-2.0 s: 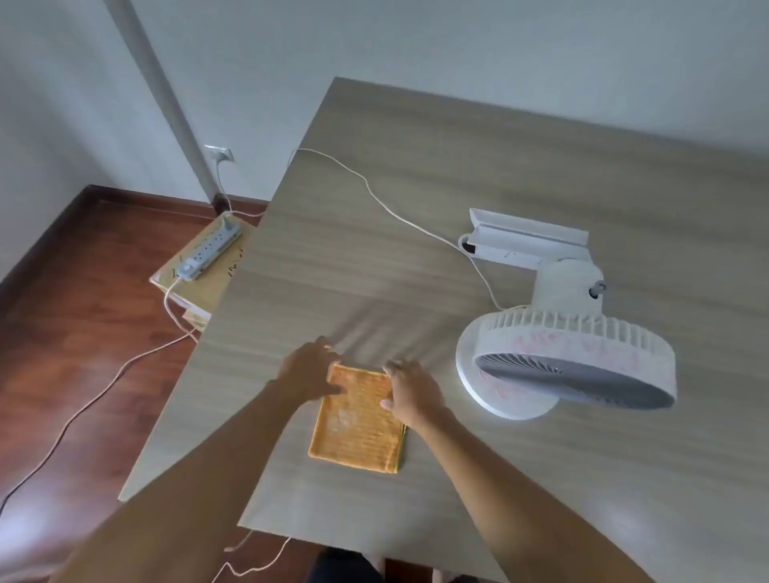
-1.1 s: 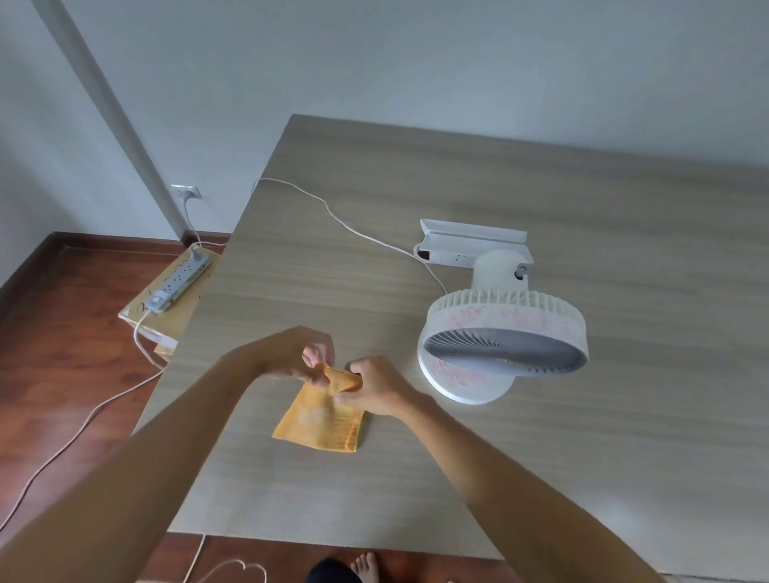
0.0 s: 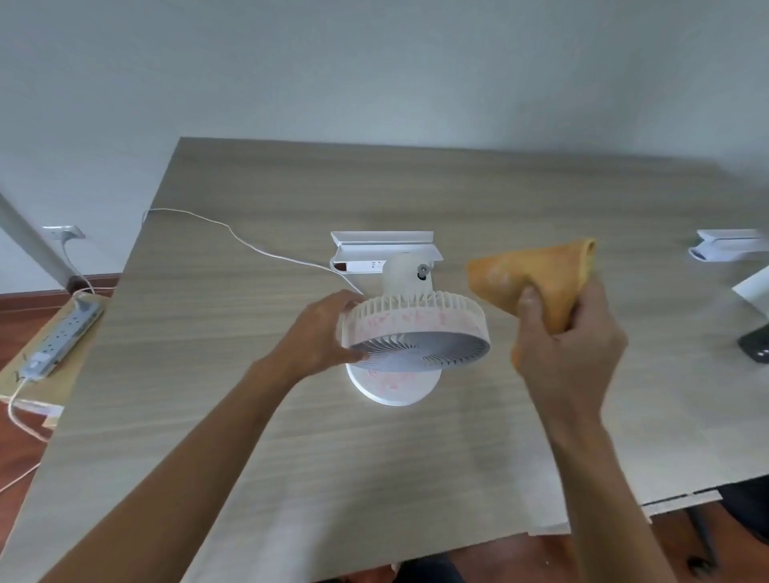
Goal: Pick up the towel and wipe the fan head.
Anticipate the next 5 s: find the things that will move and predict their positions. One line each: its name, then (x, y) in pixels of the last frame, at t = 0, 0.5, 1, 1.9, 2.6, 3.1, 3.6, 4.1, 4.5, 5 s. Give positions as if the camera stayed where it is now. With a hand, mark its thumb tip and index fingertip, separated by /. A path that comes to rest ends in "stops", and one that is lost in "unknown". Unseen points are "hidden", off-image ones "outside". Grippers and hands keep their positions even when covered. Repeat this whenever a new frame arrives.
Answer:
orange towel: (541, 282) (470, 315) (440, 309) (496, 330) (492, 335) (463, 369) (460, 317) (481, 331) (451, 371) (460, 373)
white desk fan: (411, 331) (397, 333) (394, 331) (413, 329) (414, 331) (414, 332) (399, 330) (414, 332) (418, 333) (427, 333)
right hand: (532, 291)/(548, 300) (446, 333)/(457, 299) (413, 336)/(410, 303) (494, 329)/(470, 346) (500, 331)/(474, 334) (487, 344)/(463, 337) (420, 329)/(428, 301) (485, 331)/(461, 331) (476, 351)/(457, 343) (481, 346)/(462, 339)

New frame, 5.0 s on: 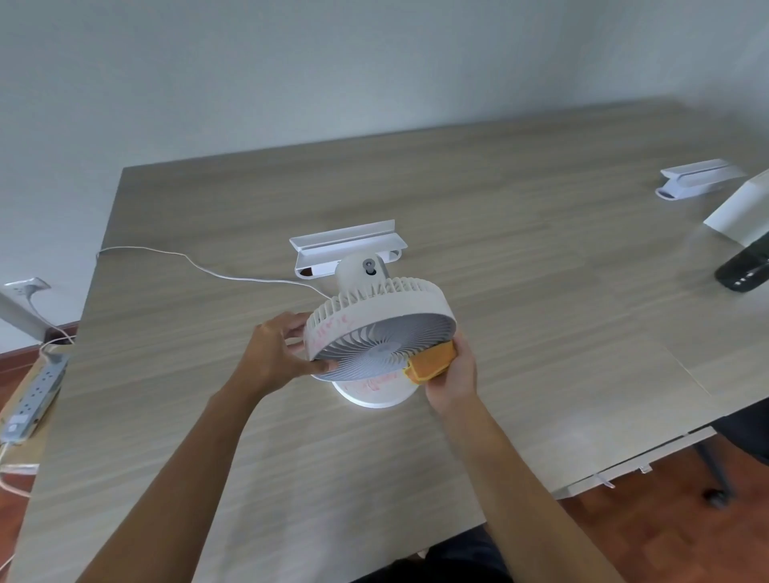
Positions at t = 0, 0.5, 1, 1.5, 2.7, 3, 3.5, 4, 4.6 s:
orange towel: (431, 361) (431, 301) (382, 330) (397, 326) (333, 354) (320, 337) (321, 344) (331, 384) (335, 327)
white desk fan: (379, 329) (369, 335) (381, 350) (401, 343) (383, 326) (391, 322) (380, 325) (369, 326) (370, 329)
left hand: (331, 369)/(323, 316) (333, 374)/(323, 320) (320, 384)/(315, 309) (436, 315)/(421, 282) (308, 323)/(303, 307) (362, 293)/(335, 268) (320, 305)/(312, 280) (297, 333)/(327, 331) (406, 287)/(367, 257)
right hand: (448, 329)/(429, 325) (406, 310)/(406, 299) (396, 355)/(396, 301) (432, 346)/(416, 295) (422, 340)/(404, 295) (423, 339)/(403, 292) (418, 338)/(395, 291) (416, 335)/(394, 291) (420, 330)/(418, 310)

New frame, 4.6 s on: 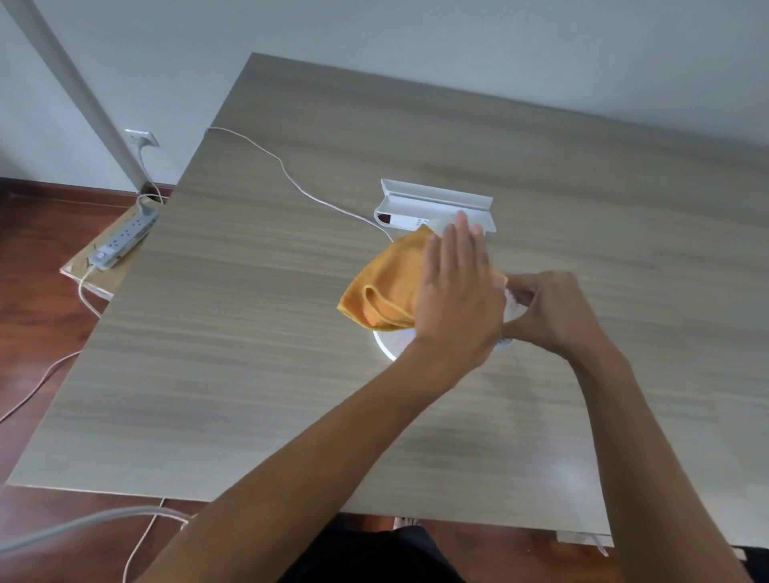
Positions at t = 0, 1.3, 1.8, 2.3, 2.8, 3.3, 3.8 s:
orange towel: (402, 286) (377, 301) (414, 300) (458, 299) (461, 300) (496, 325) (485, 311)
white desk fan: (439, 303) (444, 295) (421, 297) (423, 291) (434, 292) (452, 287) (448, 276)
left hand: (494, 276)/(466, 229) (393, 254)/(376, 244) unknown
right hand: (491, 326)/(494, 304) (478, 330)/(471, 273) (506, 299)/(523, 313) (530, 292)/(550, 252) (482, 296)/(492, 263) (529, 289)/(495, 292) (527, 294)/(494, 281)

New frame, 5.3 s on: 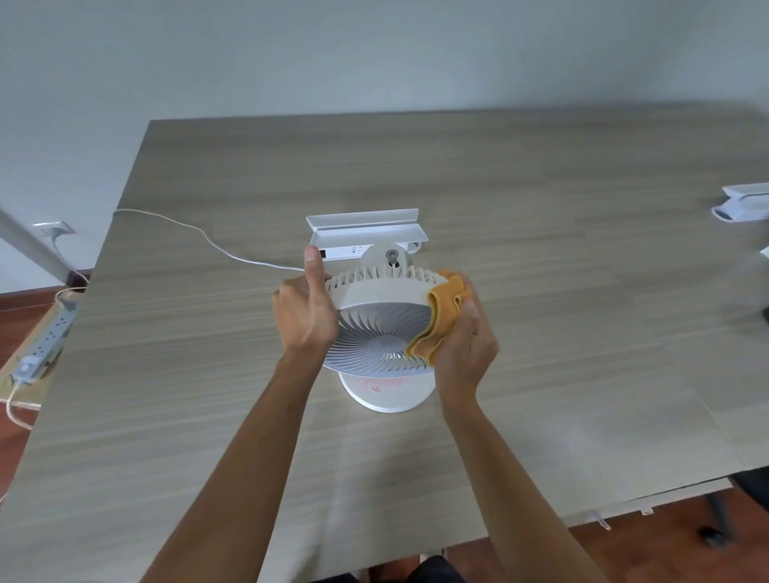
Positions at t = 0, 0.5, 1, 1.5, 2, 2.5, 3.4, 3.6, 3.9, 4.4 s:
orange towel: (441, 316) (425, 312) (430, 306) (448, 337) (423, 306) (396, 307) (373, 307) (349, 314) (336, 356) (362, 399)
left hand: (310, 249)/(327, 305) (320, 257)/(328, 311) (311, 250)/(331, 307) (319, 251)/(321, 307) (320, 258)/(352, 292) (316, 266)/(343, 310) (451, 315)/(438, 293) (374, 276)/(372, 251) (312, 311)/(340, 313) (339, 377)/(368, 377)
right hand: (474, 301)/(461, 276) (456, 285)/(447, 264) (455, 293)/(456, 267) (479, 314)/(463, 296) (410, 293)/(419, 245) (415, 326)/(424, 272) (434, 352)/(437, 304) (429, 349)/(436, 294) (429, 348)/(430, 288) (438, 345)/(443, 283)

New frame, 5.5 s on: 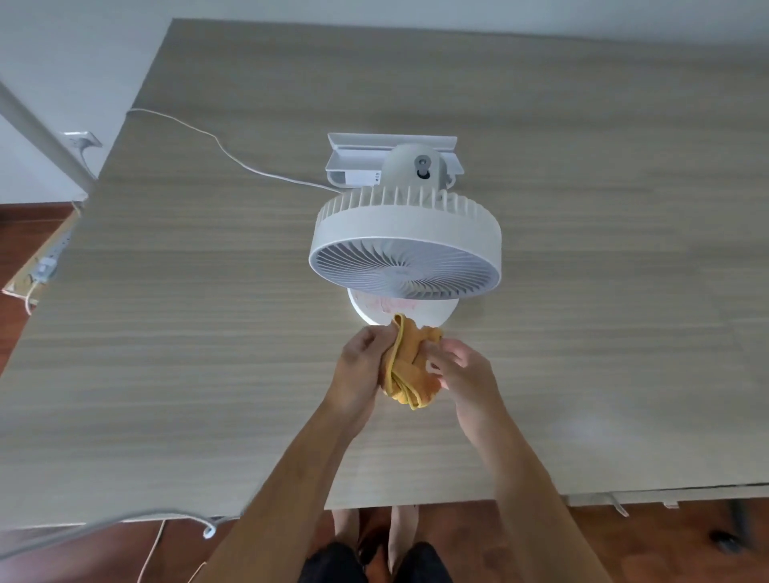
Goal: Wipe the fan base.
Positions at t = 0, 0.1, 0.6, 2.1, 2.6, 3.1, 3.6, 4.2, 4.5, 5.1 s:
orange towel: (411, 362) (417, 361) (440, 360) (430, 296) (458, 279) (411, 303) (451, 289) (413, 298) (414, 317) (423, 326)
left hand: (394, 326)/(408, 339) (398, 334)/(401, 342) (339, 318)/(341, 335) (390, 333)/(371, 259) (389, 331)/(372, 262) (389, 333)/(372, 261) (389, 329)/(371, 261) (389, 334)/(368, 261) (394, 330)/(366, 267) (416, 344)/(422, 307)
right hand: (425, 344)/(424, 347) (431, 344)/(430, 342) (474, 328)/(474, 332) (435, 295)/(437, 301) (451, 261)/(454, 260) (416, 317)/(408, 297) (447, 265)/(455, 281) (406, 308)/(405, 297) (421, 305)/(410, 288) (468, 295)/(450, 281)

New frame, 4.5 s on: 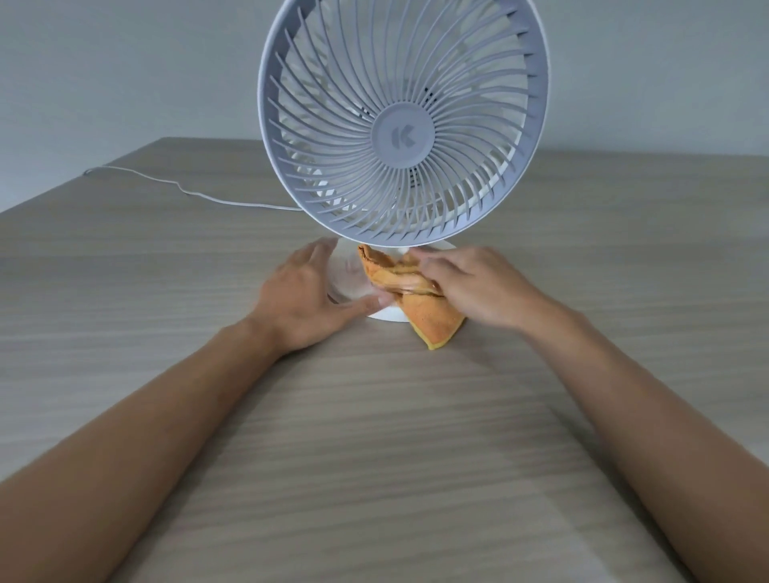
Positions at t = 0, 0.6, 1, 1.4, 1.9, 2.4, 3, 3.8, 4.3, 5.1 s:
orange towel: (416, 292) (432, 291) (408, 272) (400, 266) (377, 247) (381, 253) (379, 264) (403, 289) (387, 302) (335, 288)
left hand: (389, 296)/(342, 237) (426, 312)/(426, 270) (404, 285)/(399, 251) (402, 275)/(384, 242) (349, 234)/(344, 225) (387, 227)/(390, 225) (371, 256)/(373, 256) (350, 268)/(367, 238) (319, 265)/(332, 249) (288, 269)/(325, 250)
right hand: (424, 258)/(404, 253) (483, 275)/(456, 265) (444, 286)/(447, 269) (432, 310)/(446, 268) (434, 307)/(447, 266) (416, 305)/(444, 261) (405, 309)/(439, 262) (430, 336)/(440, 246) (377, 298)/(363, 279) (337, 280)/(321, 268)

